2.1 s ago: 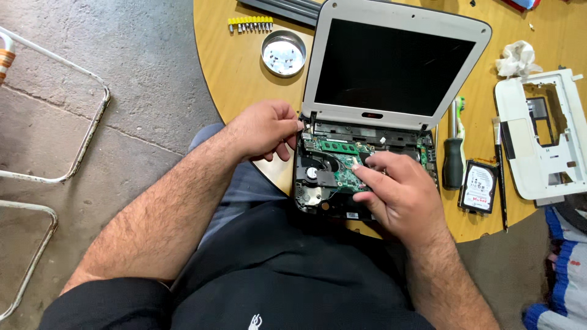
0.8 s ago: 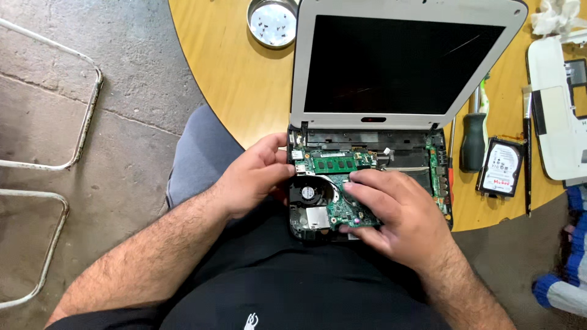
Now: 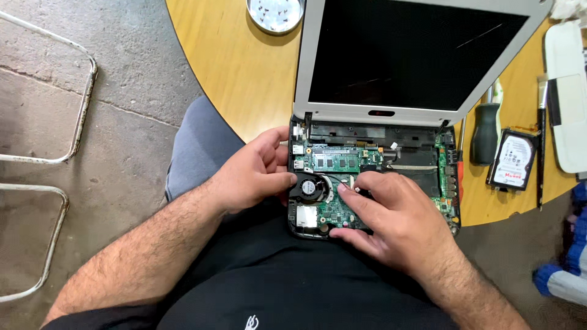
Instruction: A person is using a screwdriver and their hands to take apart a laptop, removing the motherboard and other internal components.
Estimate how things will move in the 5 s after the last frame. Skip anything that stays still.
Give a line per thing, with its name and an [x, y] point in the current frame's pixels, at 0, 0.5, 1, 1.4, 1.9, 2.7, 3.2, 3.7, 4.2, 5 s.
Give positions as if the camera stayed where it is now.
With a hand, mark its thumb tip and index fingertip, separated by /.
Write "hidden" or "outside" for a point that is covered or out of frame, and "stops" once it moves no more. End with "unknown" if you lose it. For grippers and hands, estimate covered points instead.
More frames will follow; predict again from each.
left hand: [299, 181]/[308, 135] [296, 180]/[307, 135] [297, 179]/[306, 139] [296, 181]/[306, 140] [292, 181]/[307, 141] [292, 183]/[308, 141] [292, 181]/[307, 142] [291, 181]/[307, 141] [290, 155]/[288, 131] [291, 122]/[289, 136]
right hand: [333, 234]/[344, 190] [340, 237]/[348, 193] [350, 243]/[352, 198] [342, 236]/[346, 194] [340, 229]/[347, 187] [345, 235]/[350, 197] [365, 198]/[356, 189] [351, 211]/[348, 197] [336, 240]/[350, 196] [324, 182]/[325, 145]

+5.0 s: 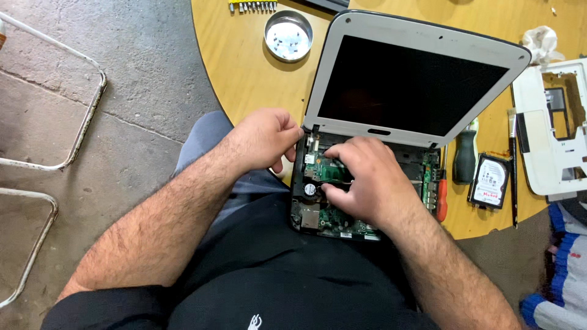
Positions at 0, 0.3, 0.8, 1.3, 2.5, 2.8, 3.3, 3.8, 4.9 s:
open white-framed laptop: [381, 126] [378, 124] [378, 121] [379, 121] [378, 119] [376, 120] [369, 122] [374, 122] [372, 126]
green motherboard: [339, 188] [335, 188] [338, 187] [338, 192] [337, 193] [334, 196] [326, 195] [335, 192] [321, 197]
left hand: [299, 134]/[296, 146] [295, 140]/[293, 145] [296, 138]/[292, 144] [300, 144]/[298, 149] [297, 152]/[297, 144] [295, 163]/[296, 146] [288, 167]/[288, 147] [294, 165]/[294, 147] [287, 166]/[288, 145]
right hand: [325, 190]/[328, 156] [323, 192]/[324, 155] [326, 189]/[326, 159] [326, 189]/[318, 165] [323, 181]/[320, 158] [323, 180]/[319, 157] [313, 185]/[310, 160] [324, 190]/[317, 165] [306, 189]/[304, 161]

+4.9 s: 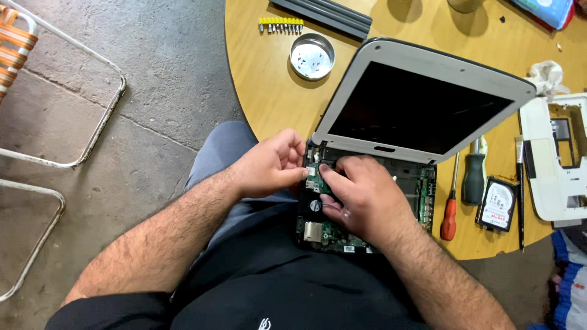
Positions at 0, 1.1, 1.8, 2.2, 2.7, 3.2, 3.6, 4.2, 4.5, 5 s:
open white-framed laptop: [387, 142] [386, 138] [399, 136] stops
green motherboard: [336, 207] [341, 204] [360, 198] [360, 198] [360, 200] [358, 199] [359, 199] [356, 199] [356, 200] [361, 200]
left hand: [305, 175]/[306, 156] [308, 185]/[306, 156] [328, 170]/[321, 151] [336, 182]/[324, 145] [356, 236]/[374, 179] [351, 230]/[373, 179] [350, 226]/[372, 180] [348, 224]/[367, 182] [346, 227]/[365, 183] [357, 232]/[370, 192]
right hand: [323, 198]/[323, 170] [331, 194]/[331, 169] [398, 239]/[414, 201] [410, 220]/[397, 204] [405, 221]/[401, 212] [398, 220]/[394, 207] [395, 221]/[392, 214] [386, 222]/[390, 220] [387, 223]/[389, 221] [407, 221]/[404, 207]

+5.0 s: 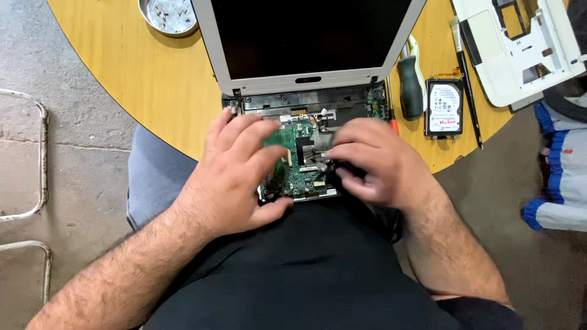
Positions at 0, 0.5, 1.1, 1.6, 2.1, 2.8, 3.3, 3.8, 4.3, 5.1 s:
green motherboard: [286, 163] [300, 136] [294, 138] [288, 138] [291, 138] [288, 140] [294, 141] stops
dark-handled screwdriver: [409, 75] [409, 75] [407, 75] [500, 155] [382, 201] [377, 212] [381, 189] [368, 189] stops
left hand: [287, 201]/[285, 153] [317, 178]/[316, 172] [320, 178]/[311, 177] [314, 202]/[306, 172] [320, 197]/[307, 184] [319, 205]/[309, 196] [307, 197]/[301, 175] [309, 190]/[301, 186] stops
right hand: [342, 168]/[331, 155] [473, 130]/[472, 123] [401, 107]/[417, 82] [516, 175]/[520, 153] [412, 216]/[424, 211] [384, 230]/[381, 206] [378, 202]/[374, 183] [370, 197]/[362, 182] [367, 193]/[359, 179] [366, 193]/[360, 179]

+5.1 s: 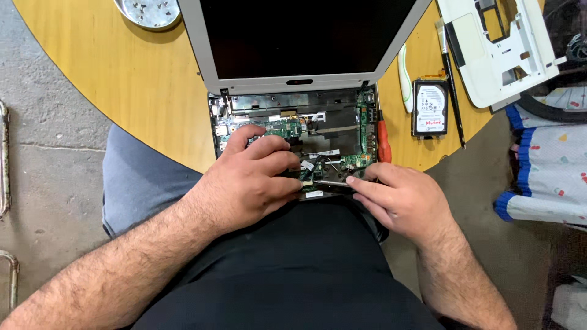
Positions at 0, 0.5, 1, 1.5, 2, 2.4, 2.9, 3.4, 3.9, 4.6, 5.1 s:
green motherboard: [285, 147] [287, 145] [286, 147] [282, 145] [283, 146] [282, 145] [284, 144] [289, 143] [293, 144] [277, 146] [268, 161]
dark-handled screwdriver: [356, 186] [355, 183] [354, 191] [345, 186] [339, 187] [328, 189] [367, 166] [433, 134] [399, 129] [399, 139] [399, 139]
left hand: [303, 190]/[297, 187] [302, 188]/[300, 182] [293, 189]/[289, 177] [290, 197]/[284, 181] [287, 195]/[284, 182] [286, 192]/[282, 187] [294, 198]/[286, 186] [300, 193]/[293, 184] [295, 196]/[296, 183] [289, 201]/[289, 185] [210, 157]/[200, 129]
right hand: [358, 194]/[352, 179] [356, 191]/[350, 175] [353, 200]/[349, 185] [366, 199]/[343, 179] [355, 201]/[344, 187] [340, 197]/[345, 204] [384, 187]/[368, 161] [428, 148]/[434, 116] [402, 141]/[399, 121] [294, 198]/[293, 172] [288, 201]/[278, 165]

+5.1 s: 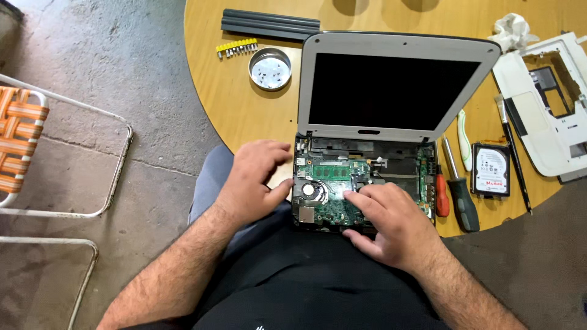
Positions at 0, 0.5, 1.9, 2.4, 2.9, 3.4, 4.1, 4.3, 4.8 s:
green motherboard: [337, 191] [344, 190] [459, 174] [358, 200] [361, 197] [351, 199] [334, 188] stops
left hand: [293, 180]/[291, 157] [293, 190]/[291, 164] [310, 192]/[310, 189] [308, 209]/[307, 205] [309, 213]/[309, 208] [301, 205]/[304, 202] [294, 197]/[302, 196] [297, 196]/[302, 195] [299, 198]/[299, 197]
right hand: [349, 229]/[346, 194] [352, 232]/[356, 195] [490, 231]/[441, 198] [380, 246]/[375, 216] [376, 241]/[374, 210] [363, 241]/[362, 213] [343, 224]/[342, 202] [339, 228]/[338, 206] [339, 225]/[337, 205]

